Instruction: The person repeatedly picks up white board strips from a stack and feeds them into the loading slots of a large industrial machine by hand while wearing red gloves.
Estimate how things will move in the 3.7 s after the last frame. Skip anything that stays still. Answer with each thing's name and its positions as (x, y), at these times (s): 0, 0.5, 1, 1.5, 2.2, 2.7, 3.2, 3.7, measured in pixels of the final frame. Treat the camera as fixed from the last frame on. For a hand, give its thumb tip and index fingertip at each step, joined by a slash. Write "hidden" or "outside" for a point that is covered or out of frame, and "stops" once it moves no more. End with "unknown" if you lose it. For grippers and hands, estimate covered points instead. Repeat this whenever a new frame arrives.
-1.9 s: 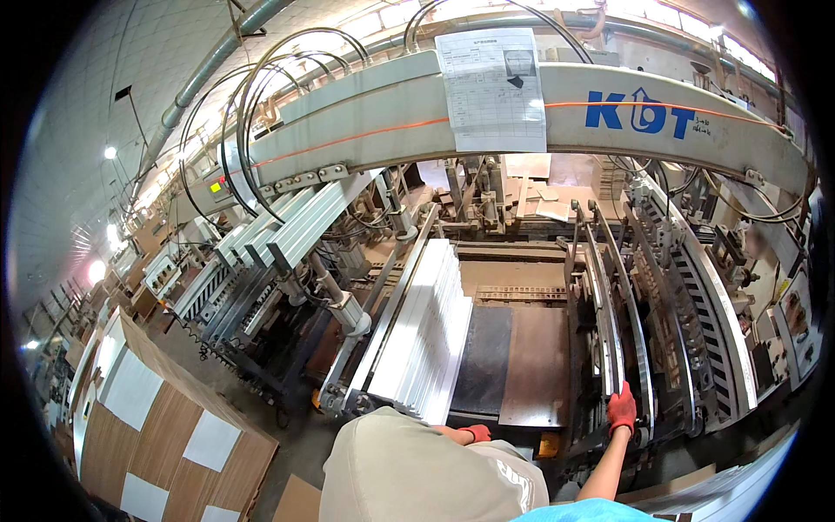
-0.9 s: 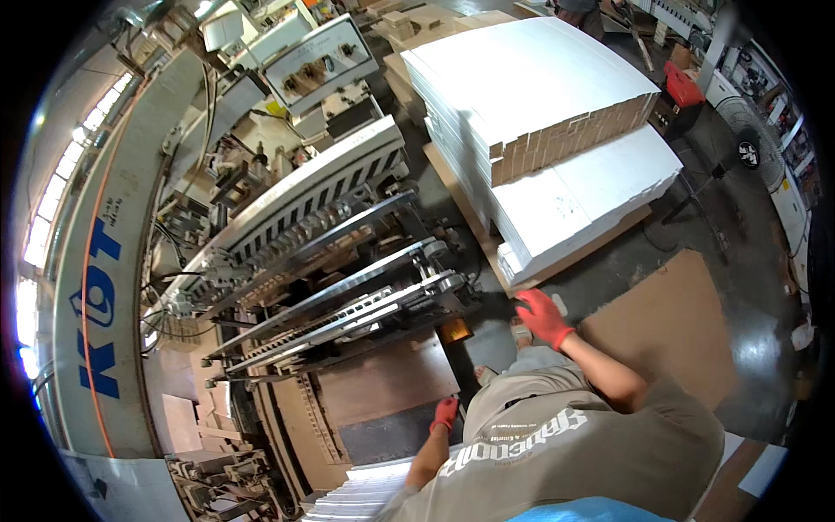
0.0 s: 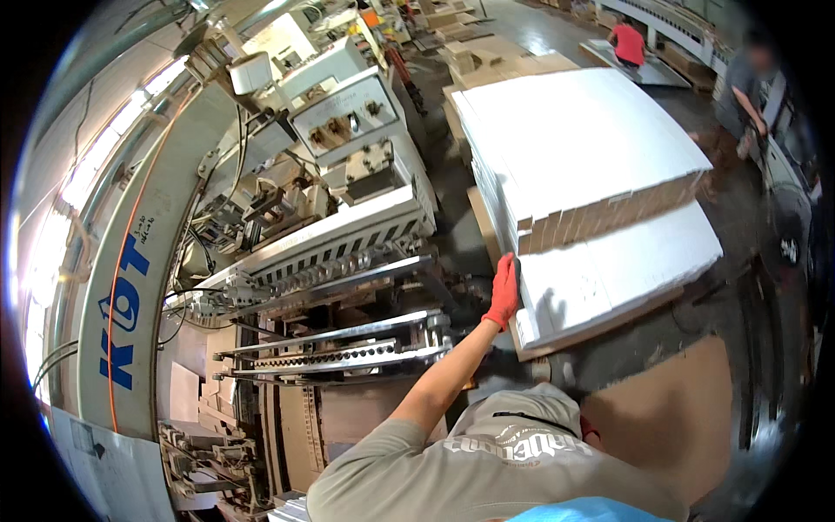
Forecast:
long white board strip: (485, 154) (488, 146) (489, 150) (487, 155) (462, 286) (342, 304) (315, 289) (316, 278)
left hand: (513, 265)/(513, 256) (516, 206)/(499, 205) (519, 214)/(503, 209) (516, 217)/(517, 223) (382, 400)/(378, 385) (324, 310)/(326, 313) (301, 292)/(293, 301) (302, 282)/(287, 291)
right hand: (570, 422)/(570, 425) (601, 400)/(601, 405) (609, 370)/(608, 372) (597, 357)/(596, 358) (525, 180)/(508, 187) (464, 238)/(478, 232) (406, 250)/(417, 258) (407, 254)/(416, 250)

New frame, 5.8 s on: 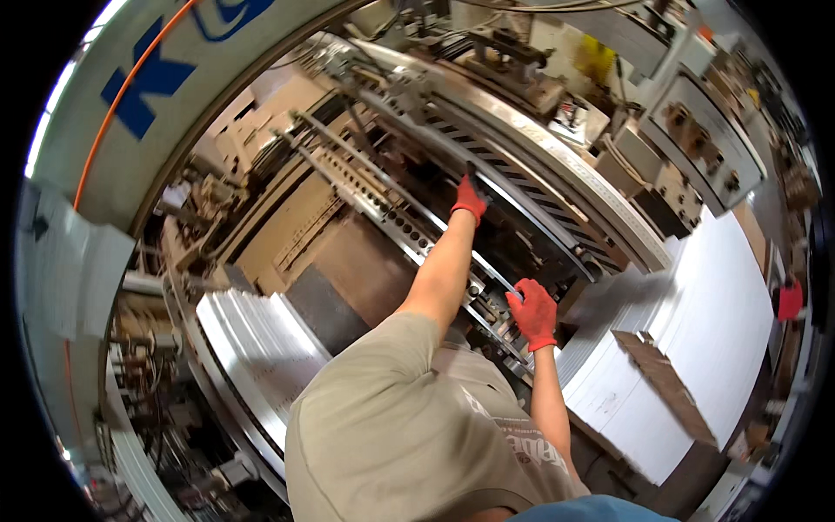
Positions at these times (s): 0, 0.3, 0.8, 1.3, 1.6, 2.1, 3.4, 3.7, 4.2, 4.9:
long white board strip: (480, 174) (480, 184) (486, 173) (481, 176) (482, 169) (472, 160) (312, 309) (310, 344) (309, 349) (309, 340)
left hand: (475, 169)/(478, 167) (475, 172)/(478, 162) (469, 158)/(485, 161) (465, 160)/(479, 163) (464, 160)/(479, 166) (519, 205)/(526, 217) (361, 391)/(344, 390) (351, 389)/(340, 394) (348, 403)/(344, 406) (363, 314)/(356, 303)
right hand: (510, 296)/(519, 293) (501, 292)/(514, 290) (500, 291)/(517, 293) (503, 293)/(518, 295) (538, 268)/(553, 264) (539, 263)/(550, 259) (517, 278)/(527, 272) (519, 277)/(530, 277) (522, 278)/(536, 279) (597, 299)/(604, 303)

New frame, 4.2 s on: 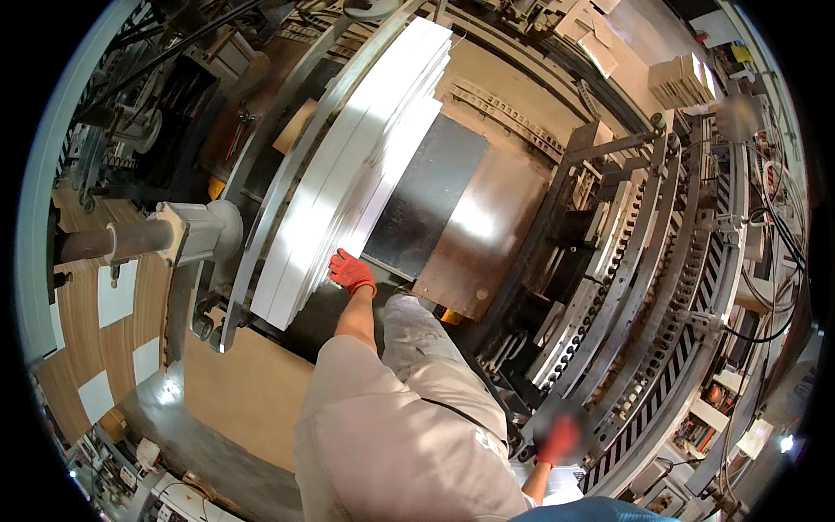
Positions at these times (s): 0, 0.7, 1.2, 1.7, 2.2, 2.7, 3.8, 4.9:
long white board strip: (393, 176) (408, 186) stops
long white board strip: (575, 510) (575, 510) (560, 506) (537, 513) outside outside (637, 360) (642, 369)
left hand: (352, 259)/(344, 253) (501, 285)/(510, 272) (555, 401)/(567, 404) (529, 476)/(541, 473) (509, 518)/(520, 513) (552, 504)/(568, 511) (653, 318)/(656, 292) (626, 338)/(620, 343)
right hand: (562, 419)/(562, 427) (549, 467)/(545, 470) (512, 500)/(501, 495) (485, 489)/(484, 484) (474, 486)/(471, 484) outside (559, 445)/(564, 454) (580, 442)/(583, 446)

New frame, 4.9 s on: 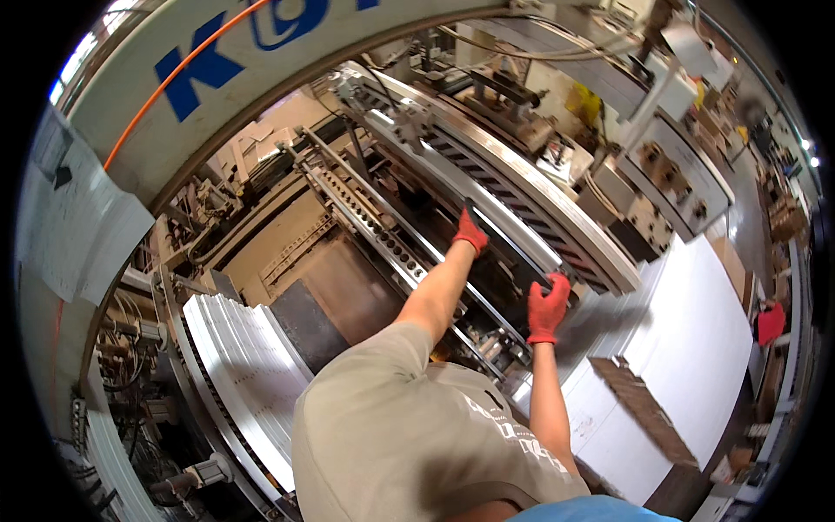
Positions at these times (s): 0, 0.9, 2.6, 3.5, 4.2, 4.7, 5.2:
long white board strip: (472, 196) (468, 203) (488, 214) (439, 214) (327, 271) (296, 320) (287, 368)
left hand: (464, 201)/(479, 204) (462, 194)/(463, 201) (490, 232)/(487, 223) (482, 267)/(483, 267) (356, 364)/(339, 356) (343, 405)/(324, 402) (329, 409)/(320, 412)
right hand: (537, 286)/(547, 281) (498, 323)/(500, 314) (495, 316)/(506, 308) (510, 332)/(515, 326) (492, 303)/(496, 297) (496, 298)/(503, 295) (505, 294)/(511, 295)

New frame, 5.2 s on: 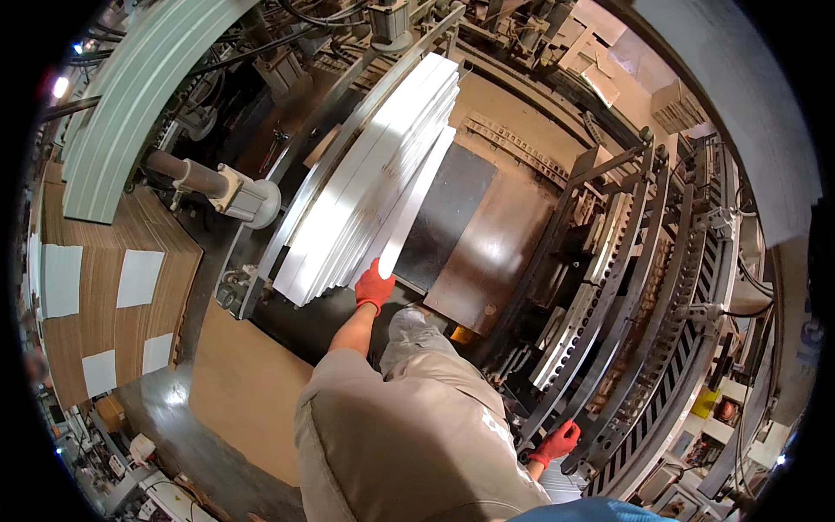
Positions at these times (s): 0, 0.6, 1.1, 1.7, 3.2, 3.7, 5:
long white board strip: (412, 204) (431, 186) (431, 186) hidden hidden hidden hidden
long white board strip: hidden hidden outside outside outside (601, 437) (648, 361)
left hand: (392, 277)/(381, 264) (403, 278)/(394, 265) (487, 272)/(493, 255) (538, 388)/(556, 382) outside (625, 363)/(616, 366) (652, 340)/(655, 314)
right hand: (570, 421)/(568, 424) (565, 425)/(563, 427) (541, 485)/(535, 484) (527, 503)/(533, 509) outside outside (587, 444)/(587, 444)

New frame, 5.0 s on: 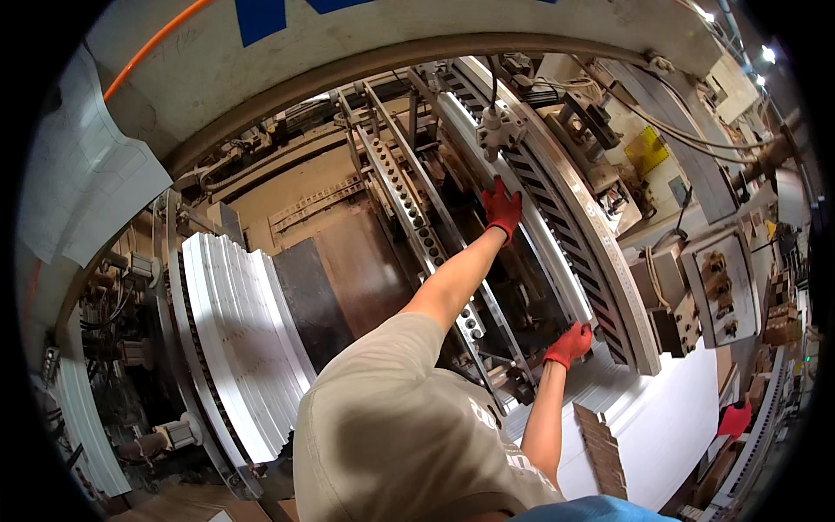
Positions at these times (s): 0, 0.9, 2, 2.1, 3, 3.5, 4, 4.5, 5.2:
long white board strip: (524, 218) (533, 234) (534, 241) (535, 241) (535, 239) (533, 227) (470, 249) (346, 304) (250, 345)
left hand: (517, 196)/(495, 179) (514, 212)/(517, 216) (518, 217)/(526, 225) (519, 217)/(526, 225) (522, 219)/(527, 231) (549, 272)/(549, 286) (464, 306)/(462, 302) (363, 380)/(350, 363) (307, 385)/(296, 385)
right hand: (577, 322)/(580, 319) (505, 357)/(514, 342) (514, 355)/(518, 348) (514, 355)/(518, 348) (540, 342)/(555, 337) (552, 332)/(552, 336) (525, 359)/(529, 355) (513, 336)/(519, 328) (519, 332)/(527, 334)

